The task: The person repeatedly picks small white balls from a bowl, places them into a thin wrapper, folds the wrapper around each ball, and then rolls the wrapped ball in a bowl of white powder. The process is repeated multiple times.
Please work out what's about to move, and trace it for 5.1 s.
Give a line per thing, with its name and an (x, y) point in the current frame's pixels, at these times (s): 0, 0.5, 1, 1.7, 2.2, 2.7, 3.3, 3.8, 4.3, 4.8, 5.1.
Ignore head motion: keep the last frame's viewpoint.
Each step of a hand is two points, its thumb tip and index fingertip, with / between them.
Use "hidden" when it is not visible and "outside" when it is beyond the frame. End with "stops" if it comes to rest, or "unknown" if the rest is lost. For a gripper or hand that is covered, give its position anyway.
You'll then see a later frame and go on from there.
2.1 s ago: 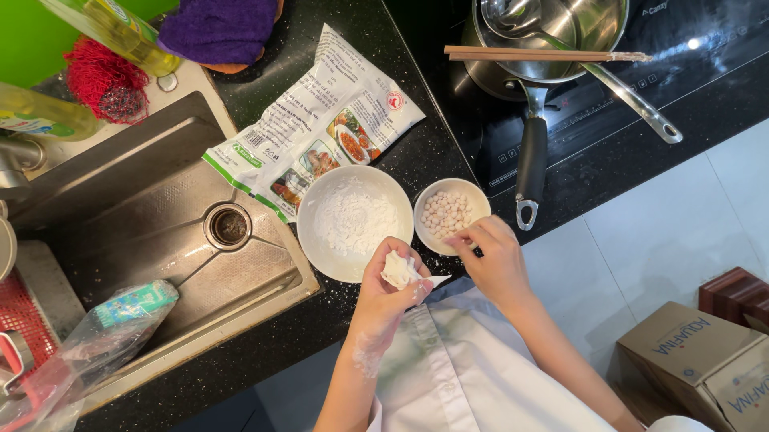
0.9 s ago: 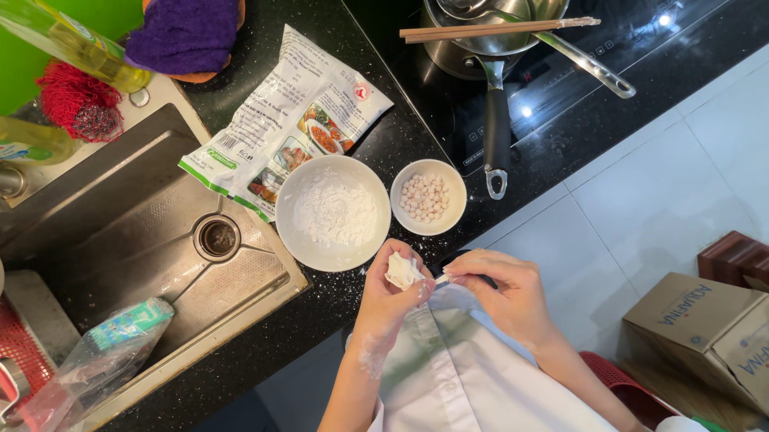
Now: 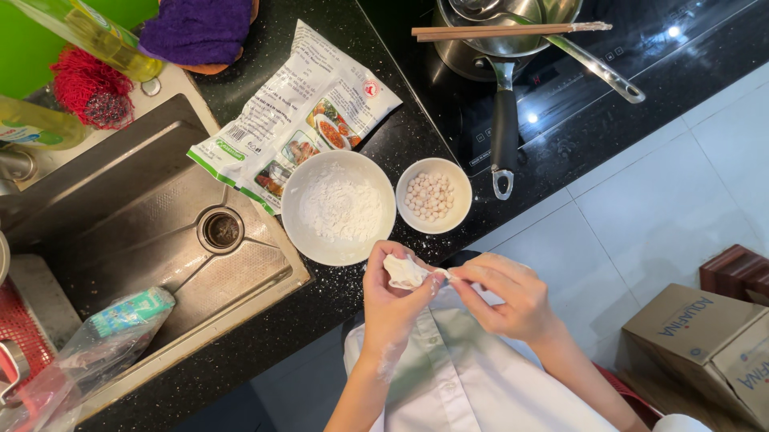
white dough lump: (405, 271) (356, 252) (350, 229) (326, 240) (349, 249) (339, 237) (312, 217) (295, 203) (299, 216) hidden hidden
left hand: (439, 278)/(407, 260) (386, 254)/(356, 245) (335, 236)/(352, 219) (341, 262)/(320, 245) (348, 289)/(331, 258) (282, 300)/(239, 268) (261, 236)/(212, 220) (260, 232)/(212, 214) (263, 236)/(214, 215) (265, 238)/(218, 216) (266, 234)/(224, 216)
right hand: (465, 276)/(468, 272) (460, 228)/(454, 221) (442, 206)/(443, 201) (424, 208)/(417, 183) (351, 278)/(339, 237) (335, 262)/(324, 232) (313, 223)/(312, 221) (302, 212)/(284, 198) (300, 216)/(290, 207) (309, 216)/(309, 197) (328, 230)/(304, 200)

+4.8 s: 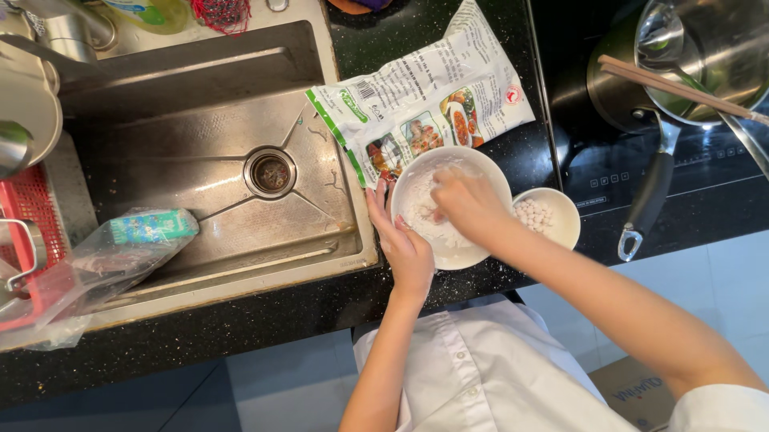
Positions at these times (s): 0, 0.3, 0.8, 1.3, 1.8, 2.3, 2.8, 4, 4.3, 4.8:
large white bowl of flour: (451, 208) (453, 207) (454, 205) (453, 204) (453, 205) (456, 208) (458, 222) (450, 234) stops
left hand: (398, 225)/(368, 186) (402, 222)/(371, 188) (402, 215)/(378, 187) (406, 215)/(384, 187) (404, 217)/(379, 194) (408, 219)/(386, 197) (410, 240)/(389, 215) (401, 250)/(381, 234) stops
right hand: (435, 217)/(443, 198) (451, 238)/(436, 198) (447, 233)/(425, 208) (435, 219)/(423, 194) (457, 228)/(445, 210) (461, 220)/(448, 188) (453, 229)/(459, 220) (437, 238)/(425, 232) (473, 255)/(456, 235) (461, 249)/(451, 238)

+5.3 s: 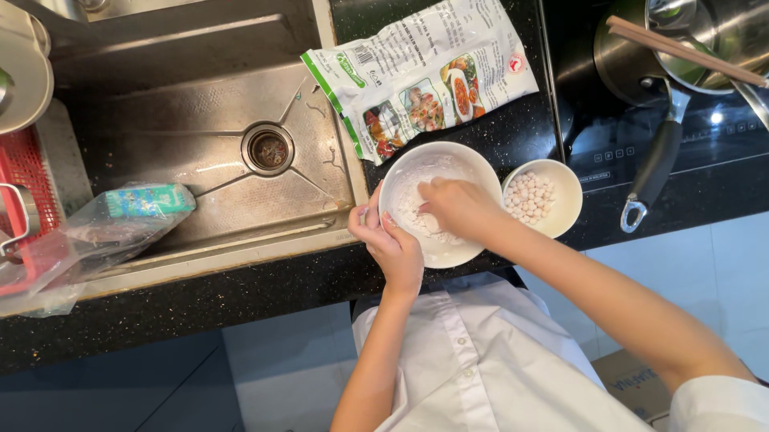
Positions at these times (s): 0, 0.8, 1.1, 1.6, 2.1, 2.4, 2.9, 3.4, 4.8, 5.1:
white dough lump: hidden (457, 210) (452, 216) (453, 211) (452, 210) (457, 218) (457, 209) (460, 216) (472, 207) (437, 216)
left hand: (388, 217)/(368, 203) (443, 209)/(439, 184) (444, 207)/(445, 216) (440, 219)/(443, 217) (445, 214)/(447, 206) (446, 229)/(454, 212) (442, 217)/(451, 192) (459, 226)/(461, 200) (471, 238)/(450, 206) (438, 222)/(432, 202)
right hand: (426, 213)/(429, 202) (460, 232)/(446, 186) (462, 226)/(444, 189) (466, 210)/(461, 196) (462, 215)/(460, 195) (471, 216)/(464, 203) (455, 238)/(470, 184) (477, 223)/(466, 208) (479, 219)/(477, 194) (469, 246)/(472, 206)

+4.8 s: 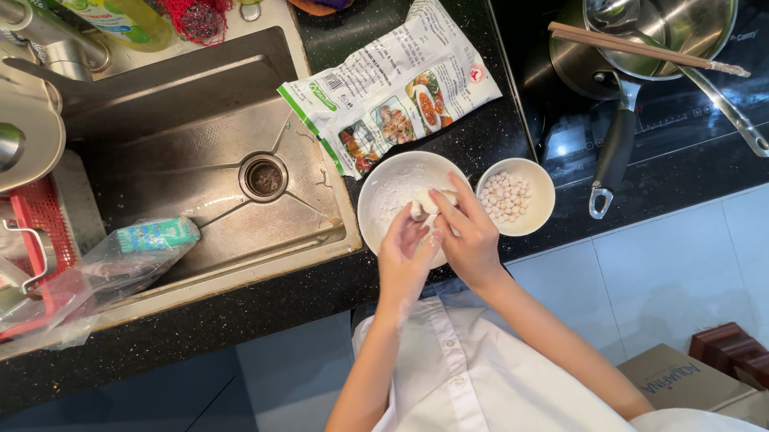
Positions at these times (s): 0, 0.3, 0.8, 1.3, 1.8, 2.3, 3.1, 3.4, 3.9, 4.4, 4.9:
white dough lump: (433, 203) (403, 216) (414, 223) (436, 195) (423, 222) (430, 198) (421, 211) (419, 210) (432, 224) (428, 223) (454, 226)
left hand: (436, 233)/(415, 204) (404, 221)/(398, 203) (400, 232)/(400, 221) (446, 251)/(416, 204) (415, 228)/(415, 214) (428, 231)/(414, 193) (414, 221)/(416, 197) (415, 223)/(410, 204) (418, 219)/(420, 216) (423, 225)/(422, 228) (428, 238)/(448, 222)
right hand: (440, 214)/(433, 190) (432, 240)/(428, 202) (428, 220)/(436, 222) (437, 204)/(433, 189) (437, 225)/(432, 221) (439, 199)/(431, 182) (432, 242)/(414, 220) (429, 242)/(426, 222) (441, 222)/(440, 205) (446, 230)/(443, 196) (439, 197)/(450, 223)

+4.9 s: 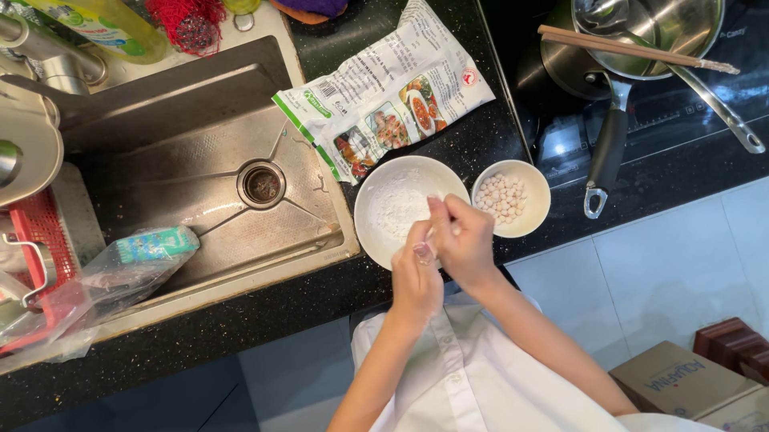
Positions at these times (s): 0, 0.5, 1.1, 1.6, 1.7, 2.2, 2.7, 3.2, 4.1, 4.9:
white dough lump: (447, 230) (462, 230) (444, 223) (429, 217) (437, 222) (435, 249) (432, 244) (404, 232) (398, 313) (409, 239)
left hand: (419, 244)/(441, 226) (394, 229)/(382, 190) (386, 216)/(403, 257) (386, 225)/(423, 205) (407, 236)/(427, 210) (431, 255)/(429, 229) (395, 265)/(398, 254) (392, 261)/(399, 214) (366, 282)/(401, 305) (383, 255)/(397, 229)
right hand: (431, 202)/(444, 228) (442, 225)/(464, 210) (441, 229)/(461, 180) (428, 254)/(443, 207) (431, 245)/(439, 204) (433, 264)/(435, 243) (473, 227)/(463, 216) (428, 264)/(428, 252) (457, 244)/(450, 242) (437, 252)/(429, 241)

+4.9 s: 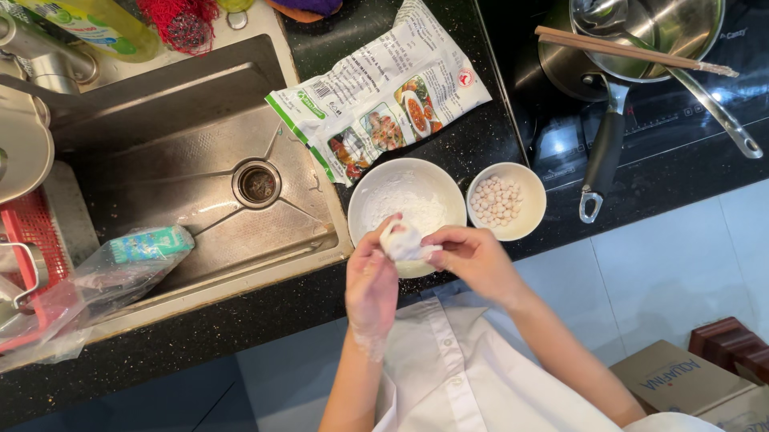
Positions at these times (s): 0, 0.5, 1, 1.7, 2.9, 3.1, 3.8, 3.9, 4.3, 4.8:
white dough lump: (404, 242) (395, 213) (418, 250) (464, 243) (454, 260) (418, 254) (422, 255) (427, 257) (426, 254) (436, 258)
left hand: (376, 259)/(392, 233) (422, 260)/(400, 220) (418, 266)/(408, 240) (450, 246)/(460, 239) (449, 269)/(447, 259) (404, 254)/(402, 261) (433, 271)/(421, 268) (425, 269)/(423, 276) (407, 254)/(411, 248) (427, 262)/(398, 225)
right hand: (432, 255)/(424, 244) (454, 236)/(457, 235) (442, 263)/(446, 249) (510, 264)/(517, 254) (470, 262)/(468, 250) (461, 270)/(446, 243) (440, 261)/(439, 245) (441, 261)/(442, 250) (453, 254)/(435, 246) (441, 271)/(440, 244)

